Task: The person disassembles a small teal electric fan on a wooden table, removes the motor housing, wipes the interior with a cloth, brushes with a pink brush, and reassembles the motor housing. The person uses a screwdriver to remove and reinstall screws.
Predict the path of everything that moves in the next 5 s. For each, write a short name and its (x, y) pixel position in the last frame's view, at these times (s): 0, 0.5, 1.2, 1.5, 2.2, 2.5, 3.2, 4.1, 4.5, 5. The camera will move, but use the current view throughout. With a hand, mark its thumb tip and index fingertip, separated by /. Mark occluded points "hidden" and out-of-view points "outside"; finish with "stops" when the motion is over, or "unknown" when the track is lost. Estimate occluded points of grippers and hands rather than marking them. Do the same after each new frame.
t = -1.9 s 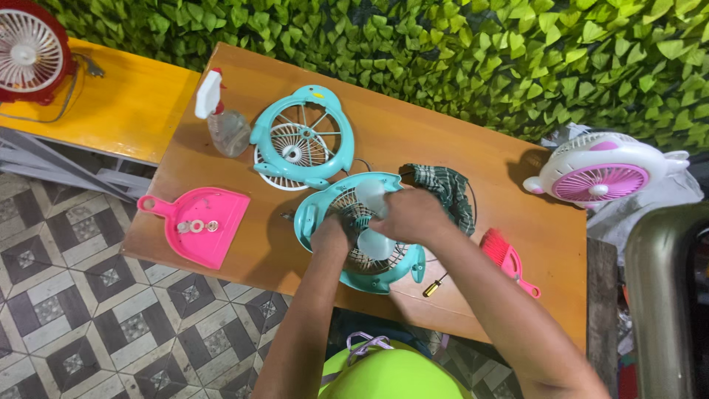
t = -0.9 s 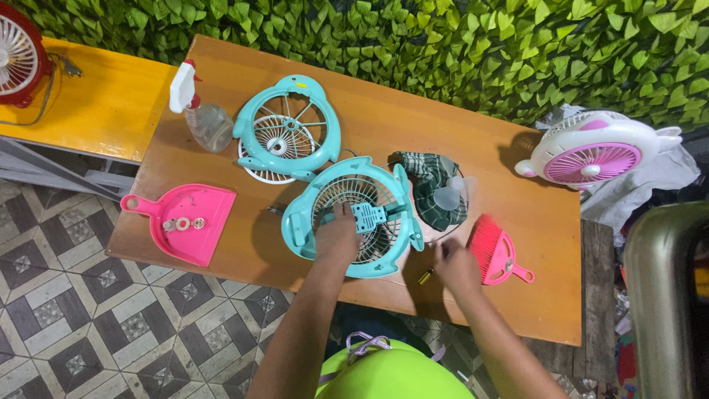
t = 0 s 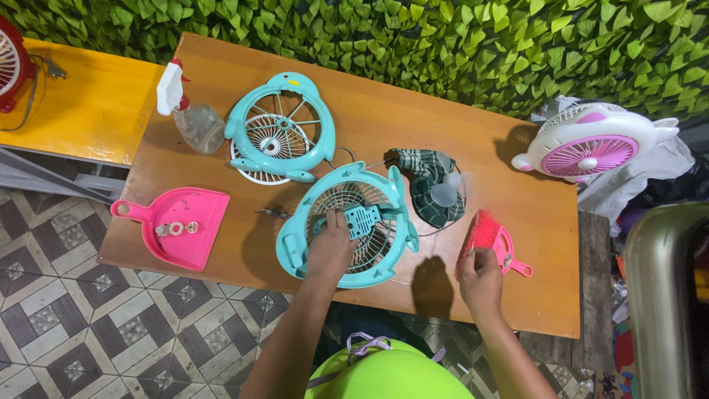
yellow and black screwdriver: (471, 257) (422, 232) (418, 232) (418, 232) (421, 222) (417, 230) (380, 227) (363, 217) (368, 218) (364, 224)
left hand: (356, 244)/(337, 215) (353, 251)/(335, 220) (353, 250)/(335, 218) (353, 251)/(335, 217) (349, 249)/(331, 220) (346, 249)/(333, 220) (332, 247)/(329, 221) (298, 243)/(290, 248) stops
right hand: (469, 251)/(468, 255) (410, 231)/(410, 231) (408, 232)/(406, 236) (408, 233)/(406, 236) (419, 223)/(420, 216) (402, 232)/(403, 227) (368, 229)/(375, 224) (372, 239)/(364, 223) (362, 225)/(382, 225) (359, 233)/(368, 216)

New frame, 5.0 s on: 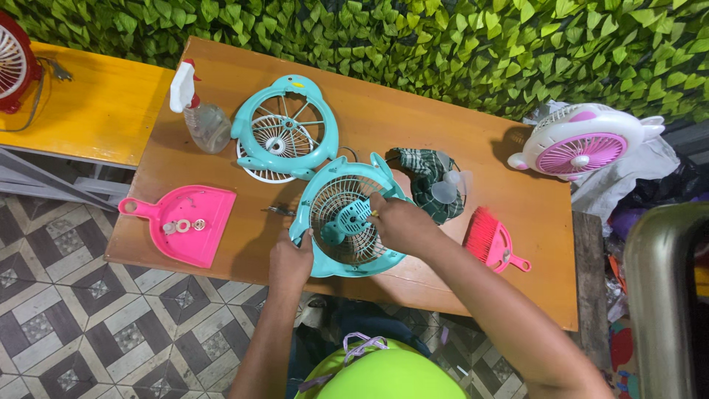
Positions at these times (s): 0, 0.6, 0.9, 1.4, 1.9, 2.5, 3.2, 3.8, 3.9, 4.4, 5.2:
left hand: (310, 230)/(297, 240) (313, 232)/(290, 229) (356, 230)/(356, 212) (360, 225)/(364, 222) (368, 220)/(365, 213) (368, 219)/(366, 215) (358, 229)/(362, 226) (335, 238)/(335, 207) (334, 246)/(336, 225) (337, 238)/(338, 224) (342, 246)/(334, 213)
right hand: (370, 221)/(378, 205) (377, 236)/(369, 223) (368, 221)/(367, 213) (372, 209)/(376, 196) (375, 212)/(376, 200) (374, 215)/(379, 199) (376, 219)/(379, 207) (374, 214)/(388, 202) (377, 213)/(387, 202) (375, 220)/(381, 211) (371, 216)/(376, 207)

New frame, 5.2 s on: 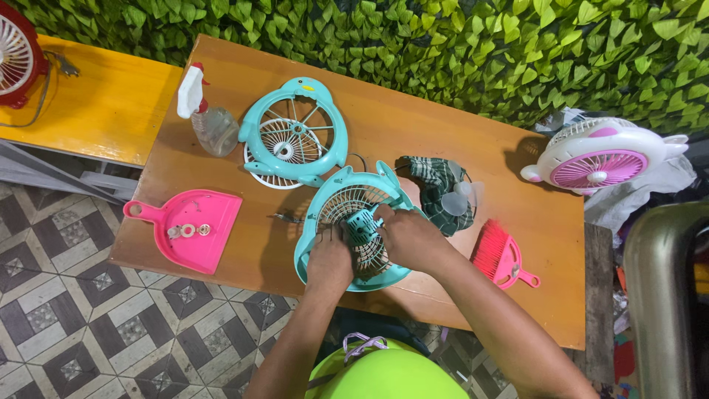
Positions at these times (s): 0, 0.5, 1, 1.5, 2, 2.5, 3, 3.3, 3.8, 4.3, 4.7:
yellow and black screwdriver: (380, 223) (390, 204) (378, 207) (377, 206) (374, 210) (370, 211) (371, 198) (368, 202) (363, 203) (368, 208) (370, 205)
left hand: (347, 255)/(340, 221) (343, 253)/(339, 226) (343, 256)/(341, 239) (342, 253)/(341, 243) (342, 255)/(340, 230) (344, 250)/(341, 220) (353, 229)/(364, 211) (351, 228)/(358, 212) (350, 225)/(352, 218) (354, 231)/(358, 216) (346, 227)/(350, 221)
right hand: (378, 229)/(383, 219) (380, 208)/(386, 206) (365, 211)/(373, 208) (366, 211)/(371, 205) (364, 218)/(365, 211) (368, 220)/(364, 212) (362, 209)/(375, 196) (360, 210)/(366, 196) (354, 211)/(363, 190) (354, 213)/(356, 204) (359, 211)/(363, 199)

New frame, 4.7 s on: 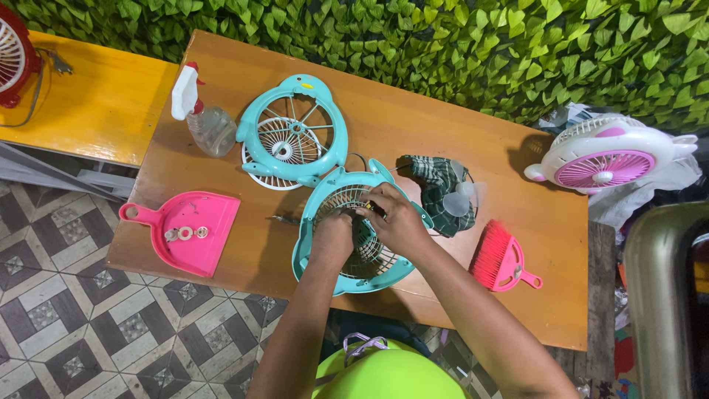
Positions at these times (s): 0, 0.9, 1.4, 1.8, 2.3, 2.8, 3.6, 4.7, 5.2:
yellow and black screwdriver: (369, 206) (364, 199) (361, 206) (350, 208) hidden hidden (389, 202) (375, 224) (373, 225)
left hand: (345, 227)/(349, 221) (355, 220)/(358, 212) (354, 215)/(355, 214) (351, 217)/(358, 215) (314, 254)/(291, 246) (320, 252)/(312, 252) (322, 251)/(314, 249) (328, 241)/(319, 240) (328, 242)/(319, 240)
right hand: (358, 213)/(362, 200) (357, 210)/(368, 193) (363, 217)/(374, 200) (359, 213)/(361, 197) (356, 218)/(369, 206) (363, 221)/(370, 208) (379, 213)/(386, 204) (364, 230)/(370, 228) (362, 233)/(367, 226)

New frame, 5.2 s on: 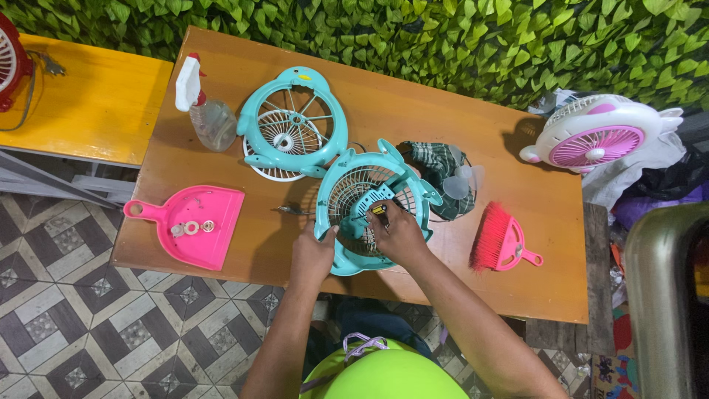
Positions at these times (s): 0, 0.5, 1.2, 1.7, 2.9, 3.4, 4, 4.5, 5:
yellow and black screwdriver: (379, 209) (360, 202) hidden hidden (360, 210) (356, 206) (362, 206) (380, 195) (386, 206)
left hand: (335, 228)/(326, 229) (333, 227)/(324, 227) (331, 230)/(324, 228) (332, 229)/(324, 230) (331, 229)/(323, 229) (343, 220)/(319, 183) (361, 198)/(351, 199) (332, 200)/(307, 188) (325, 233)/(308, 216)
right hand: (369, 218)/(373, 211) (351, 211)/(372, 210) (361, 223)/(363, 211) (378, 221)/(361, 204) (360, 222)/(363, 210) (357, 220)/(352, 210) (362, 223)/(363, 210) (365, 206)/(367, 206) (371, 214)/(372, 218)

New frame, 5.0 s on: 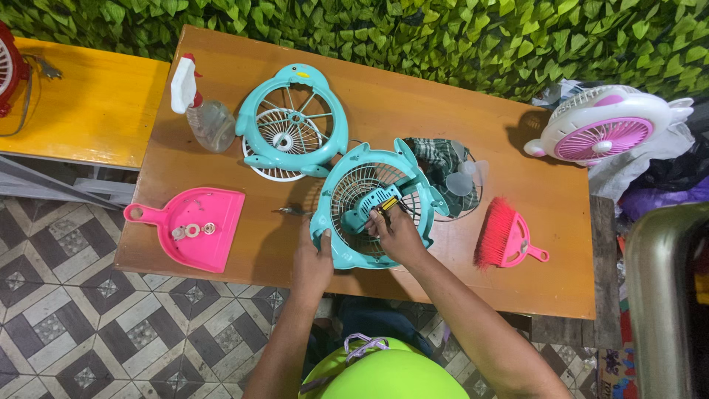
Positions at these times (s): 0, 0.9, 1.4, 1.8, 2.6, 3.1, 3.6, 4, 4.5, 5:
yellow and black screwdriver: (388, 204) (371, 217) (362, 219) stops
left hand: (327, 233)/(309, 216) (326, 232)/(310, 217) (358, 229)/(361, 209) (363, 230)/(364, 217) (368, 224)/(360, 216) (370, 224)/(360, 215) (372, 222)/(357, 215) (375, 231)/(358, 202) (367, 227)/(358, 216) (367, 226)/(359, 218)
right hand: (373, 213)/(374, 216) (363, 226)/(366, 220) (365, 233)/(360, 219) (364, 235)/(357, 219) (358, 239)/(354, 223) (356, 238)/(350, 222) stops

